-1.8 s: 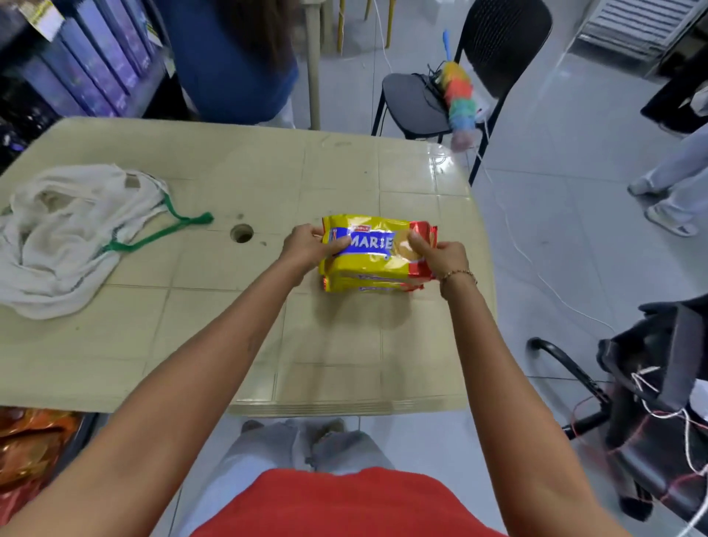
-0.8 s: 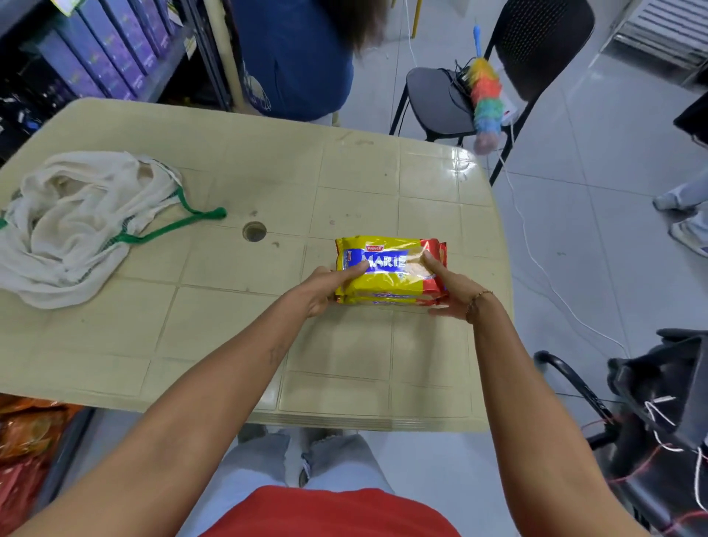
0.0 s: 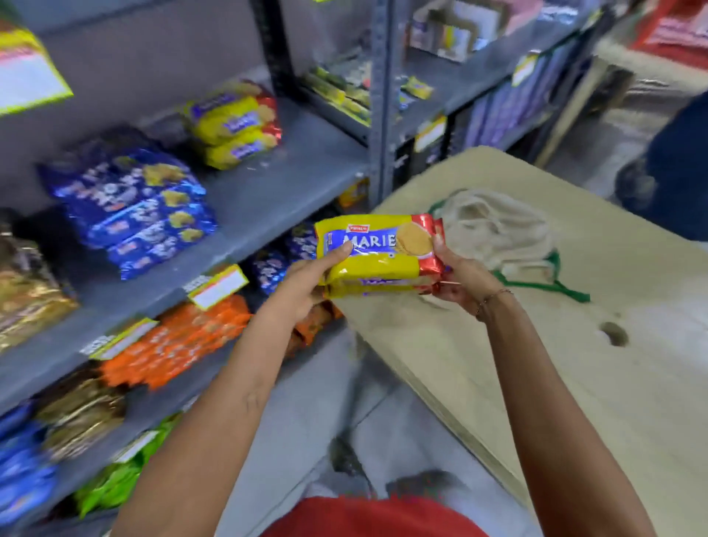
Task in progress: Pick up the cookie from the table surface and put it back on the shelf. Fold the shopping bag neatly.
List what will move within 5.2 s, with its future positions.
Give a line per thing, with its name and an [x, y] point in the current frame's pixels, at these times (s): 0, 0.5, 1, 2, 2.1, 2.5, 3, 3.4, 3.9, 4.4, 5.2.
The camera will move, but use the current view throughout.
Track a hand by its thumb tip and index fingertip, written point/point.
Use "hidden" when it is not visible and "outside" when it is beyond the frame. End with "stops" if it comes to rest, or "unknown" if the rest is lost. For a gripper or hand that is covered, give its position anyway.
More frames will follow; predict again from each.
stack of yellow Marie biscuit packs: [379, 252] [278, 161] [272, 155] [307, 163] stops
white cloth shopping bag with green handles: [496, 235] [496, 235] [496, 235] [496, 235] [474, 250] [470, 259] [481, 252] [527, 257] [514, 276] [500, 266] [544, 282]
left hand: [352, 250]/[354, 262] [239, 147]/[250, 172] [238, 146]/[246, 171] [451, 227]/[450, 215] [460, 221]/[443, 199] [463, 212]/[439, 222] [435, 181]/[441, 174] [473, 119]/[499, 133] [501, 278]/[505, 283] [512, 282]/[509, 293] [496, 226]/[503, 220]
right hand: [429, 238]/[416, 265] [300, 120]/[314, 147] [292, 108]/[307, 142] [530, 319]/[526, 314] [523, 310]/[515, 306] [498, 261]/[506, 273] [601, 270]/[596, 266] [703, 294]/[707, 296] [572, 321]/[589, 322] [533, 260]/[526, 252] [702, 296]/[701, 295]

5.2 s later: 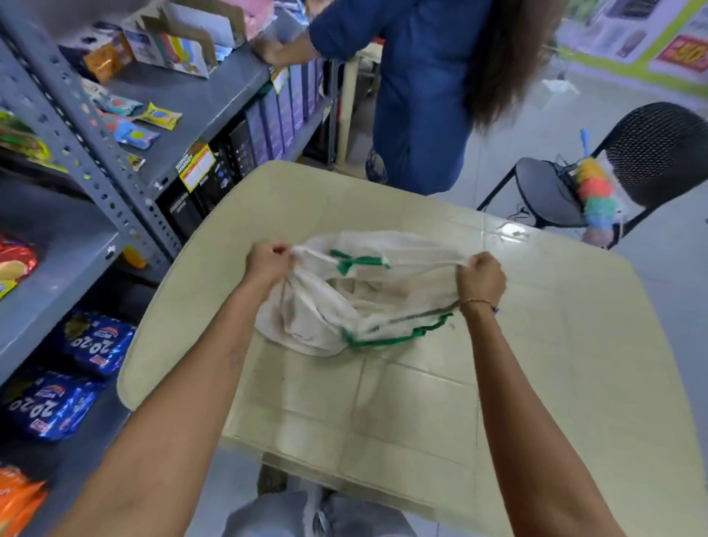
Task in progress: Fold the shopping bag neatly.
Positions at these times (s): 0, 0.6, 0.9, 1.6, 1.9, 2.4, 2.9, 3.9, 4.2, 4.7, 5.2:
white cloth shopping bag with green handles: [360, 292] [423, 165] [388, 251] [362, 316] [359, 313] [378, 305] [405, 322] [430, 346] stops
left hand: [292, 260]/[298, 251] [250, 32]/[263, 26] [253, 224]/[264, 210] [257, 344]/[237, 330] [262, 337]/[254, 326] [248, 339]/[267, 326] [371, 393]/[403, 319] [414, 353]/[398, 318] [404, 364]/[387, 331] [403, 362]/[391, 330] [361, 424]/[378, 418]
right hand: [464, 268]/[464, 265] [622, 153]/[637, 116] [502, 326]/[497, 301] [408, 319]/[408, 322] [345, 254]/[342, 250] [309, 217]/[328, 236] [430, 252]/[425, 238] [429, 299]/[428, 280] [486, 275]/[485, 270] [475, 264]/[475, 255] [436, 418]/[430, 399]

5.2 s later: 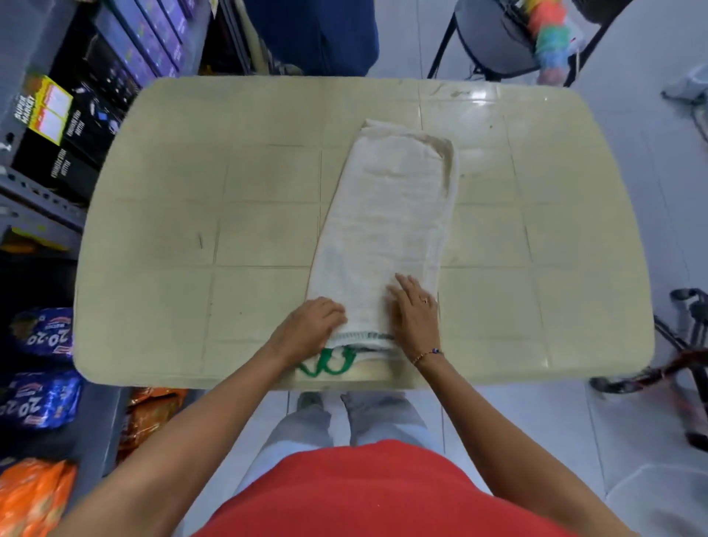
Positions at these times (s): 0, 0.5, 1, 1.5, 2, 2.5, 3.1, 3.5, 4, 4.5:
white cloth shopping bag with green handles: [384, 238] [384, 242] [391, 224] [390, 222] [387, 220] [394, 280] [389, 280] [397, 284] [397, 271] [343, 274]
left hand: [327, 330]/[341, 320] [317, 320]/[331, 315] [364, 260]/[377, 247] [327, 251]/[319, 254] [356, 298]/[362, 257] [365, 284]/[359, 284] [351, 331]/[373, 276] [370, 245]/[370, 242] [395, 268]/[399, 241] [332, 271]/[319, 237]
right hand: [397, 304]/[389, 289] [403, 334]/[391, 325] [397, 263]/[397, 247] [434, 277]/[436, 267] [378, 302]/[381, 268] [394, 307]/[402, 318] [377, 341]/[390, 291] [416, 278]/[415, 275] [411, 282]/[427, 262] [369, 279]/[382, 254]

